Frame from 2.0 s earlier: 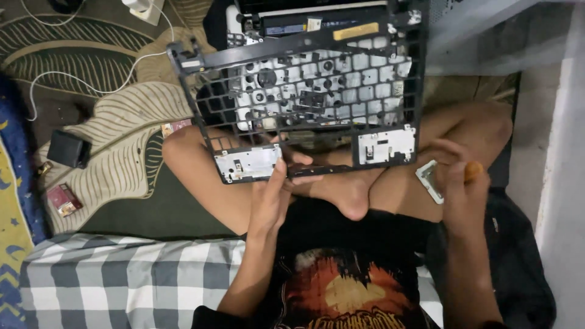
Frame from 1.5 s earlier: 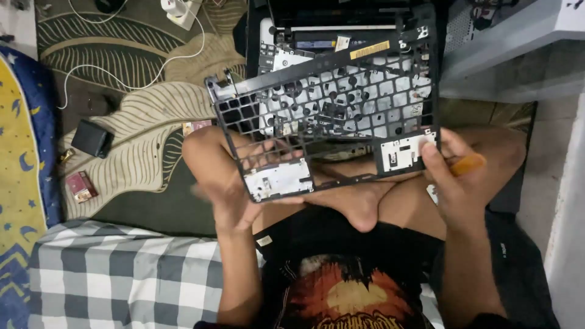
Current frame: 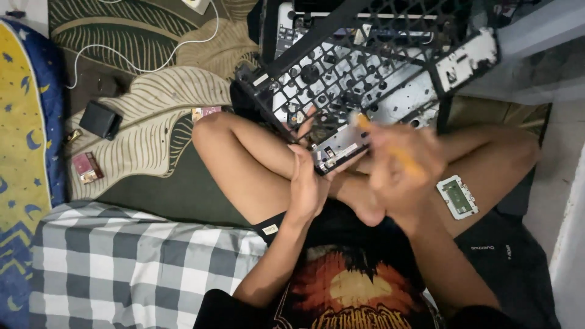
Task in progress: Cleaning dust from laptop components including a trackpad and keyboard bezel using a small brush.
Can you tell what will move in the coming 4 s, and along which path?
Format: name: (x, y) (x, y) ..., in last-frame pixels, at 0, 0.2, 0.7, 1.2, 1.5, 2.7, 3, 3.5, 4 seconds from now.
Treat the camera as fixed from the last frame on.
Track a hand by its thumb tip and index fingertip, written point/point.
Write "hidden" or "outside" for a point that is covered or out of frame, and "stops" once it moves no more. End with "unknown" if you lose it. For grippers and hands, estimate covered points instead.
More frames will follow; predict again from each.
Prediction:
black laptop keyboard bezel: (366, 69) (354, 66) (315, 62) (177, 72) (161, 72) (150, 77) (156, 80) (177, 93) (270, 114)
small orange brush: (388, 148) (340, 176) (362, 167) (318, 114) (257, 82) (228, 84) (244, 40) (275, 7) (418, 75)
left hand: (292, 138)/(305, 114) (282, 132)/(293, 112) (259, 147)/(276, 116) (198, 141)/(174, 118) (179, 147)/(167, 124) (159, 166)/(153, 149) (161, 172)/(154, 154) (165, 187)/(159, 164) (226, 173)/(223, 145)
right hand: (359, 151)/(355, 156) (311, 171)/(310, 171) (341, 152)/(337, 151) (295, 117)/(289, 127) (246, 86)/(237, 93) (219, 68)/(208, 83) (232, 33)/(229, 45) (264, 6)/(255, 6) (393, 81)/(400, 69)

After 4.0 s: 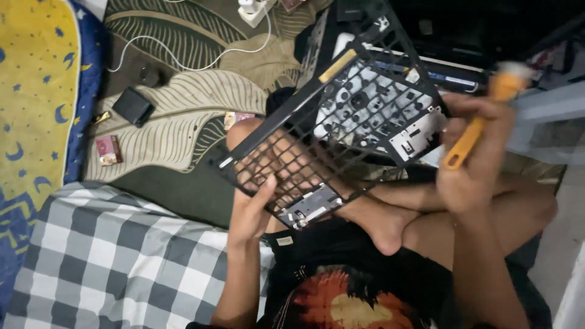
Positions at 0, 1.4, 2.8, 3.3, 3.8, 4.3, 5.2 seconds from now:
black laptop keyboard bezel: (331, 128) (385, 110) (447, 149) (442, 153) (408, 175) (352, 178) (452, 177)
small orange brush: (484, 117) (520, 160) (402, 178) (396, 175) (418, 185) (576, 175) (554, 203)
left hand: (273, 176)/(272, 150) (330, 146)/(320, 117) (390, 171)/(395, 163) (382, 177)/(382, 159) (376, 184)/(376, 167) (294, 217)/(286, 189) (343, 227)/(343, 180)
right hand: (458, 118)/(468, 109) (509, 144)/(508, 154) (413, 153)/(409, 173) (401, 163)/(393, 176) (410, 189)/(400, 176) (578, 164)/(537, 174) (507, 198)/(539, 186)

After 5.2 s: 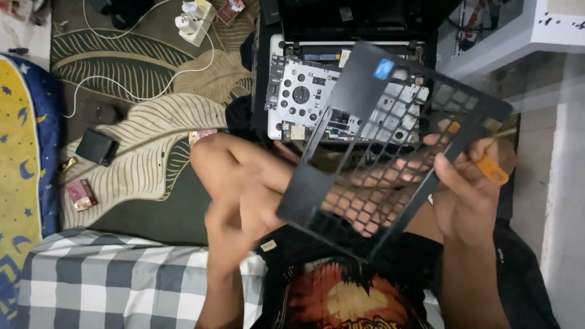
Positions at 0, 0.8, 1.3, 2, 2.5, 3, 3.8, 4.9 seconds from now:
black laptop keyboard bezel: (388, 151) (369, 175) (351, 168) (330, 153) (296, 120) (254, 120) (265, 137) (365, 164)
small orange brush: (477, 155) (486, 151) (410, 158) (415, 109) (360, 183) (354, 175) (456, 152) (544, 154)
left hand: (286, 220)/(279, 175) (328, 212)/(327, 161) (326, 187)/(323, 147) (317, 186)/(302, 143) (274, 169)/(276, 130) (229, 175)/(230, 137) (243, 191)/(241, 160) (296, 212)/(309, 195)
right hand: (437, 160)/(462, 142) (458, 161)/(472, 145) (402, 154)/(383, 143) (396, 116)/(385, 126) (354, 189)/(346, 186) (347, 181)/(339, 182) (440, 138)/(426, 136) (584, 176)/(542, 154)

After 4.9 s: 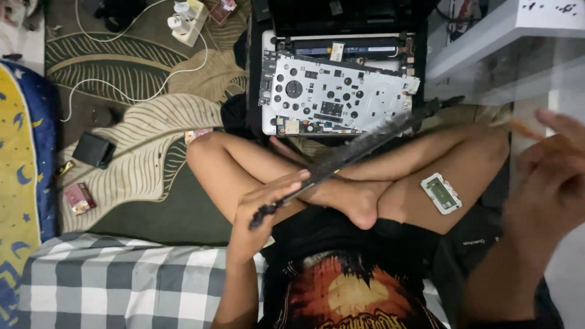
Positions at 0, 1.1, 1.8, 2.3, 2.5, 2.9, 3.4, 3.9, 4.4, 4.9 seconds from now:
black laptop keyboard bezel: (356, 151) (352, 167) (257, 119) (208, 109) (202, 112) (180, 114) (193, 113) (173, 127) (168, 131) (158, 124)
small orange brush: (530, 133) (478, 133) (431, 93) (267, 167) (283, 120) (238, 146) (242, 181) (264, 75) (256, 77) (225, 170)
left hand: (290, 201)/(302, 183) (299, 217)/(283, 202) (211, 182)/(198, 159) (186, 173)/(174, 155) (182, 179)/(174, 162) (169, 179)/(167, 164) (176, 185)/(170, 169) (152, 197)/(142, 186) (148, 195)/(138, 186) (148, 180)/(146, 168)
right hand: (570, 150)/(529, 133) (466, 129)/(472, 144) (431, 92)/(410, 71) (266, 160)/(254, 160) (283, 122)/(266, 124) (240, 143)/(234, 146) (238, 180)/(239, 181) (256, 86)/(250, 92) (249, 81)/(245, 92) (215, 161)/(214, 166)

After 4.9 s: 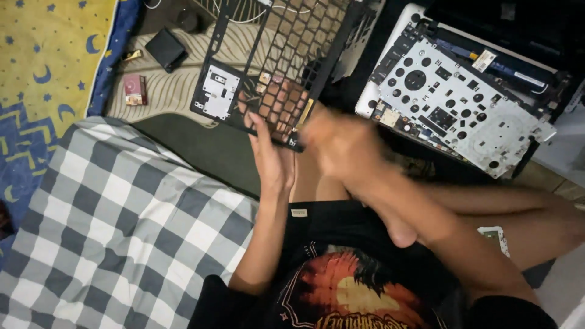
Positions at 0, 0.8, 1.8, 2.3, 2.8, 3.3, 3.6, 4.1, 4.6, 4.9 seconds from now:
black laptop keyboard bezel: (279, 55) (302, 71) (261, 84) (499, 185) (528, 217) (534, 199) (539, 191) (558, 194) (563, 191) (550, 186)
small orange brush: (329, 133) (357, 97) (473, 93) (568, 256) (584, 246) outside outside outside outside outside
left hand: (249, 108)/(242, 94) (259, 138)/(255, 110) (238, 155)/(215, 128) (340, 222)/(355, 211) (299, 76)/(300, 68) (306, 123)/(292, 131) (299, 104)/(303, 80) (312, 126)/(319, 97) (310, 94)/(300, 83) (285, 116)/(287, 105)
right hand: (324, 120)/(320, 124) (362, 97)/(341, 101) (465, 86)/(441, 85) (564, 264)/(556, 237) outside (582, 259)/outside (577, 256)/outside (578, 256)/outside outside (576, 244)/outside

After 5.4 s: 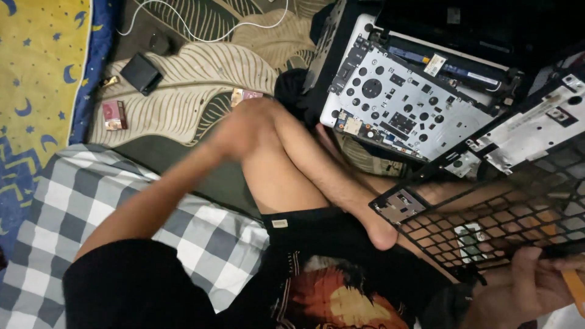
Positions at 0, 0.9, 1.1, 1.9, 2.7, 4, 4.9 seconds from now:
black laptop keyboard bezel: (503, 187) (459, 184) (426, 180) (430, 175) (397, 149) (344, 156) (398, 161)
trackpad with green circuit board: (470, 242) (470, 242) (470, 242) (470, 242) (470, 242) (470, 242) (506, 249)
small orange brush: (565, 265) (522, 239) (519, 227) (499, 131) (421, 179) (519, 108) (519, 108)
left hand: (259, 132)/(258, 133) (324, 181)/(337, 146) (379, 184)/(393, 177) (406, 195)/(416, 180) (379, 180)/(378, 157) (293, 170)/(321, 162) (338, 179)/(376, 147)
right hand: (531, 245)/(548, 260) (488, 228)/(512, 244) (513, 217)/(513, 214) (485, 128)/(470, 124) (437, 174)/(425, 172) (547, 147)/(551, 137) (524, 255)/(541, 259)

